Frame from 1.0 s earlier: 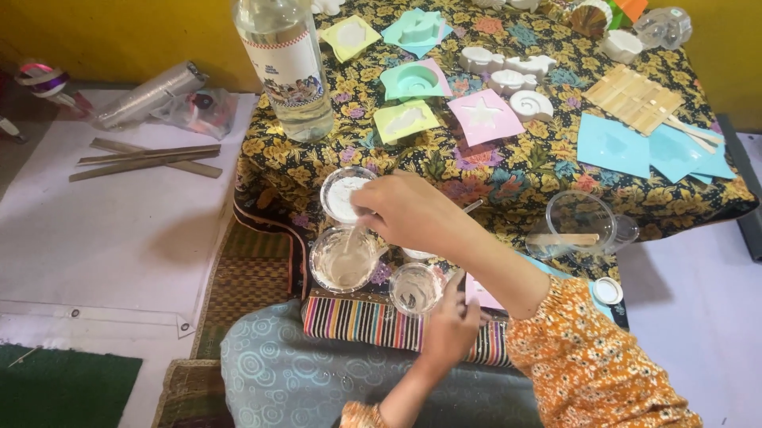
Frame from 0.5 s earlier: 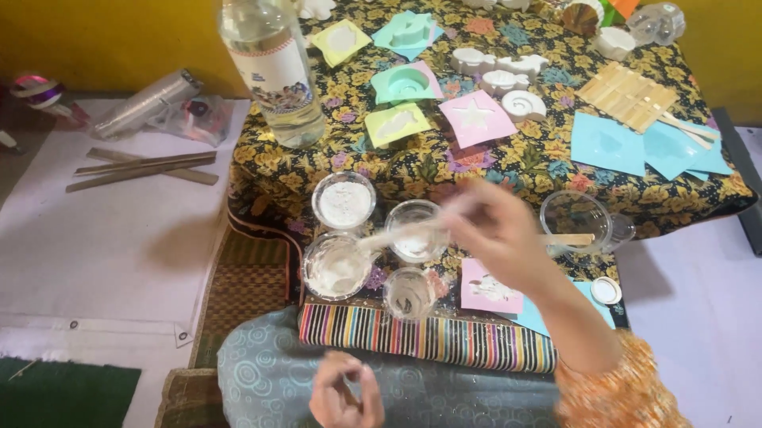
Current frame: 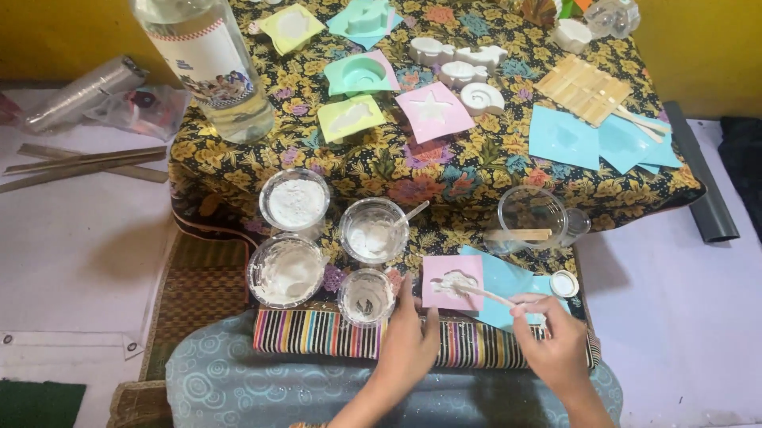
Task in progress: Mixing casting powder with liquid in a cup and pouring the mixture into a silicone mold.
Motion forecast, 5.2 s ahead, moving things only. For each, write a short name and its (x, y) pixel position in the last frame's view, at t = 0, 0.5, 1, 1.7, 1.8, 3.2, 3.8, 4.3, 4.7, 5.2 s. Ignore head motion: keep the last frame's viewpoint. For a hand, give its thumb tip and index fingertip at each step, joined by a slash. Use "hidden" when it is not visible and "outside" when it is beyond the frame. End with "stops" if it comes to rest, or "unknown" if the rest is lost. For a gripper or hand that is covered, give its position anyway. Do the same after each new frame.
small plastic spoon: (486, 294) (480, 291) (480, 289) (480, 288) (481, 281) (466, 307) (477, 295) (473, 300) (478, 308) (484, 307)
pink square silicone mold with plaster: (452, 283) (453, 283) (453, 281) (452, 281) (451, 282) (463, 289) (465, 291) (465, 291) (465, 292) (469, 302)
left hand: (435, 310)/(406, 274) (430, 286)/(440, 277) (431, 285)/(443, 281) (428, 286)/(439, 280) (428, 286)/(439, 280) (439, 291)/(452, 294) (448, 299)/(454, 268) (448, 300)/(455, 270) (448, 302)/(447, 280) (446, 300)/(448, 309)
right hand: (517, 310)/(523, 316) (511, 312)/(512, 308) (506, 306)/(503, 301) (508, 299)/(509, 301) (512, 296)/(509, 295) (473, 334)/(475, 333) (489, 313)/(495, 324) (480, 317)/(487, 330) (495, 333)/(498, 333) (503, 326)/(506, 332)

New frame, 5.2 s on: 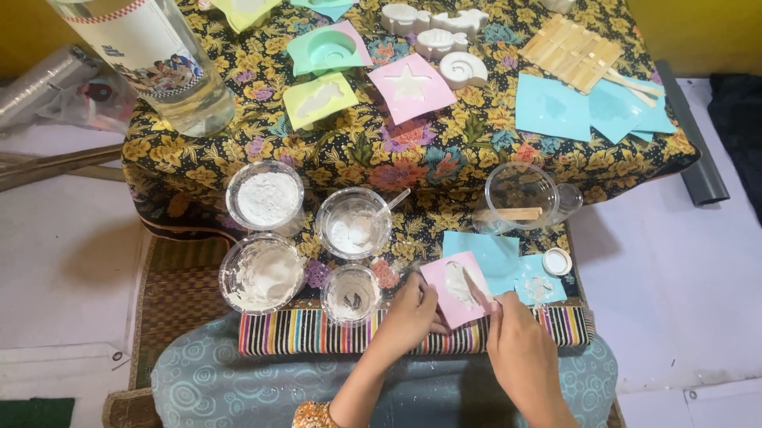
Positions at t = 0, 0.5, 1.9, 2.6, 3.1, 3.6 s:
pink square silicone mold with plaster: (458, 289) (459, 288) (464, 285) (462, 283) (462, 283) (447, 266)
left hand: (435, 288)/(437, 296) (428, 277)/(423, 268) (432, 279)/(437, 295) (430, 282)/(431, 300) (430, 283)/(437, 297) (419, 294)/(417, 294)
right hand: (494, 309)/(498, 315) (486, 319)/(492, 322) (494, 320)/(501, 328) (505, 299)/(514, 311) (505, 293)/(505, 302) (488, 302)/(490, 303)

